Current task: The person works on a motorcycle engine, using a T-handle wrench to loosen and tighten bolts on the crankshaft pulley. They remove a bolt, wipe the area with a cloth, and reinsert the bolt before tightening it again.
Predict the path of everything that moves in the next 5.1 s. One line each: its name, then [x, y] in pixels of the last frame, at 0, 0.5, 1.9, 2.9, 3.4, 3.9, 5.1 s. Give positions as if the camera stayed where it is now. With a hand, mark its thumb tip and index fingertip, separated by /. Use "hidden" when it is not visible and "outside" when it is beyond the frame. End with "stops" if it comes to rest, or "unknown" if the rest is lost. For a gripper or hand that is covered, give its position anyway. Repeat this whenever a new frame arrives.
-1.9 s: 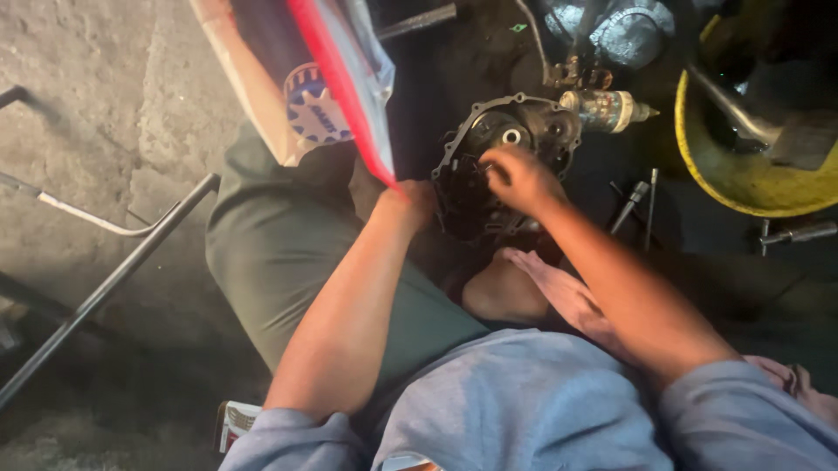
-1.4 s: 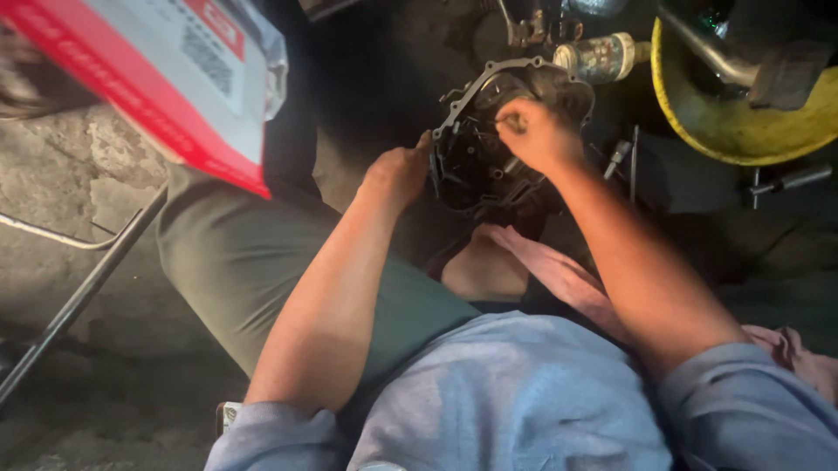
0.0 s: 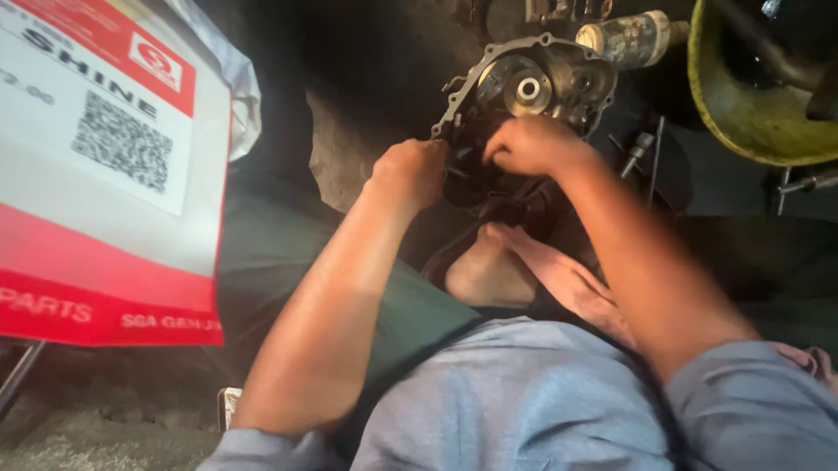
round gray metal cap: hidden hidden hidden hidden hidden [538, 66] [489, 99]
right hand: [498, 154]/[486, 148] [480, 124]/[486, 125] [510, 118]/[511, 105] [525, 141]/[507, 133] [526, 140]/[535, 121] [538, 98]/[559, 90] [504, 144]/[512, 129]

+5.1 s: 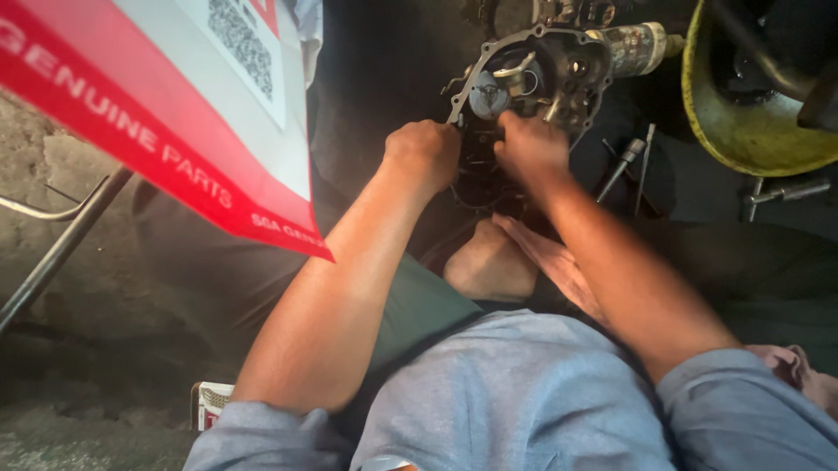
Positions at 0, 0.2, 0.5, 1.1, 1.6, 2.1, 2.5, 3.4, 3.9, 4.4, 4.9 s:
clutch lifter plate with bearing: [516, 79] [516, 79] [516, 79] [516, 79] [516, 79] [516, 79] [516, 79] [516, 79] [516, 79] [506, 90] [481, 171]
round gray metal cap: [488, 98] [488, 98] [488, 98] [488, 98] [488, 98] [488, 98] [488, 98] [488, 98] [488, 101] [479, 108] [475, 161]
small steel bolts: hidden hidden [532, 121] [532, 103] [536, 101] [540, 98] [539, 107] hidden hidden hidden hidden
left hand: [440, 159]/[444, 156] [441, 155]/[444, 152] [441, 156]/[446, 152] [441, 154]/[448, 152] [441, 155]/[444, 152] [441, 153]/[445, 153] [441, 154]/[445, 153] [441, 137]/[442, 136] [438, 140]/[441, 140] stops
right hand: [499, 145]/[507, 130] [498, 139]/[504, 127] [546, 129]/[543, 118] [535, 106]/[534, 103] [515, 131]/[519, 123] [537, 105]/[547, 93] [534, 115]/[545, 103] [485, 145]/[473, 120] [506, 137]/[494, 134] [489, 141]/[492, 107] [482, 172]/[489, 146]

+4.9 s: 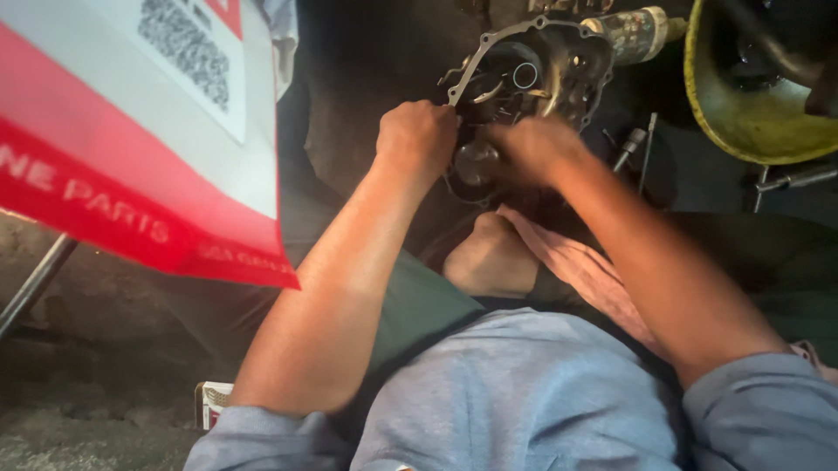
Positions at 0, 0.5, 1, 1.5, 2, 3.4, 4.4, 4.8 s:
engine clutch cover: [526, 107] [525, 108] [526, 109] [526, 109] [526, 110] [579, 116] stops
clutch lifter plate with bearing: [479, 165] [475, 157] [470, 160] [470, 160] [469, 163] [646, 75] outside outside
round gray metal cap: [474, 154] [474, 137] [480, 134] [480, 134] [480, 134] [480, 134] hidden hidden
small steel bolts: hidden hidden hidden hidden hidden [764, 35] outside outside
left hand: [437, 133]/[439, 137] [435, 137]/[437, 139] [436, 136]/[439, 139] [439, 135]/[441, 139] [434, 135]/[437, 138] [585, 98]/[611, 16] outside outside
right hand: [482, 165]/[488, 139] [495, 186]/[485, 176] [511, 119]/[497, 90] [539, 149]/[515, 133] [495, 179]/[479, 148] [754, 52]/[763, 29] outside outside

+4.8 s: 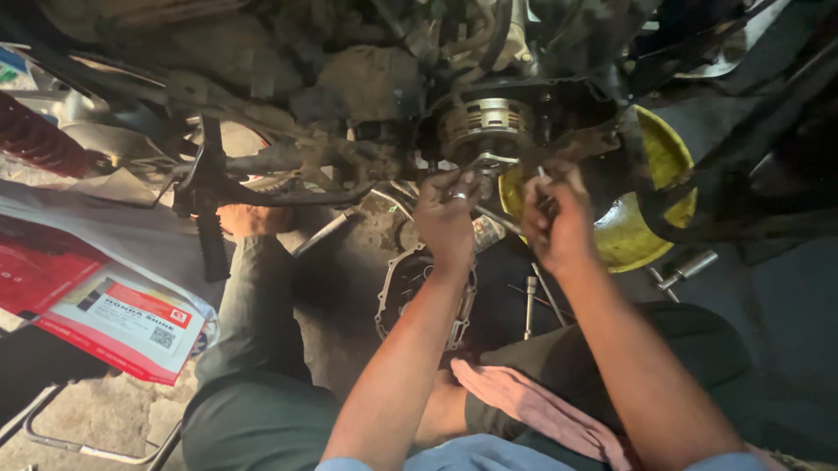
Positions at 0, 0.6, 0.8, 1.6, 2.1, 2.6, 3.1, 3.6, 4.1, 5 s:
small steel bolts: [542, 175] [516, 177] [505, 180] [508, 170] [507, 169] [510, 169] [507, 171] [511, 169] [524, 189] [509, 217]
right hand: [544, 183]/[544, 164] [513, 182]/[520, 171] [500, 182]/[511, 183] [508, 174]/[502, 187] [509, 171]/[506, 185] [515, 172]/[509, 182] [513, 171]/[509, 181] [512, 172]/[517, 173] [506, 172]/[514, 174] [530, 178]/[511, 190]

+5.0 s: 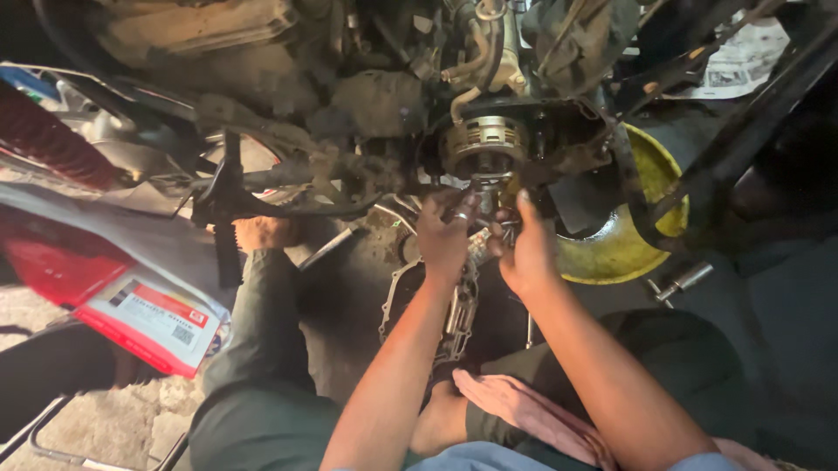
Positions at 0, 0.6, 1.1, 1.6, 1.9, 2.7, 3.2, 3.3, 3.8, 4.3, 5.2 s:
small steel bolts: [507, 230] [497, 252] hidden hidden hidden hidden hidden hidden hidden hidden hidden
left hand: [470, 200]/[460, 193] [500, 255]/[497, 240] [473, 237]/[466, 220] [462, 208]/[452, 196] [459, 208]/[452, 191] [458, 204]/[450, 192] [460, 190]/[468, 198] [459, 190]/[469, 199] [459, 190]/[468, 194] [461, 193]/[452, 191] [466, 195]/[454, 190]
right hand: [526, 193]/[508, 205] [548, 203]/[495, 191] [517, 190]/[514, 195] [485, 201]/[482, 201] [482, 201]/[483, 208] [484, 203]/[482, 208] [486, 202]/[480, 198] [487, 202]/[480, 197] [488, 201]/[483, 195] [486, 204]/[485, 191] [493, 210]/[495, 199]

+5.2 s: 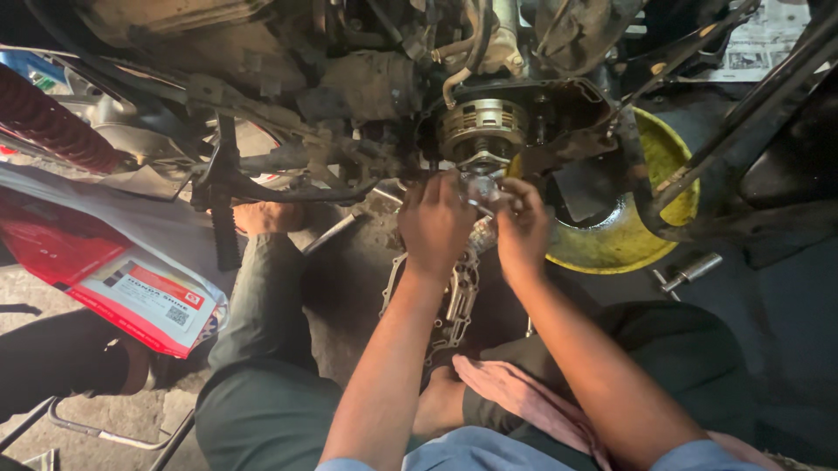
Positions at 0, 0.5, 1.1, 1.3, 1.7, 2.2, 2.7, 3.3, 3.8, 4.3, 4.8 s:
left hand: [467, 180]/[455, 175] [458, 189]/[458, 167] [448, 200]/[453, 172] [450, 206]/[453, 178] [454, 207]/[456, 184] [455, 220]/[458, 196] [456, 220]/[458, 203] [459, 226]/[459, 209] [391, 351]/[390, 339] [390, 334]/[389, 325] [394, 335]/[395, 327]
right hand: [496, 196]/[499, 185] [487, 190]/[489, 183] [486, 187]/[484, 185] [487, 187]/[483, 184] [486, 183]/[482, 184] [492, 179]/[481, 181] [492, 181]/[485, 182] [491, 198]/[481, 188] [494, 192]/[492, 182] [506, 175]/[509, 165] [501, 162]/[512, 156]

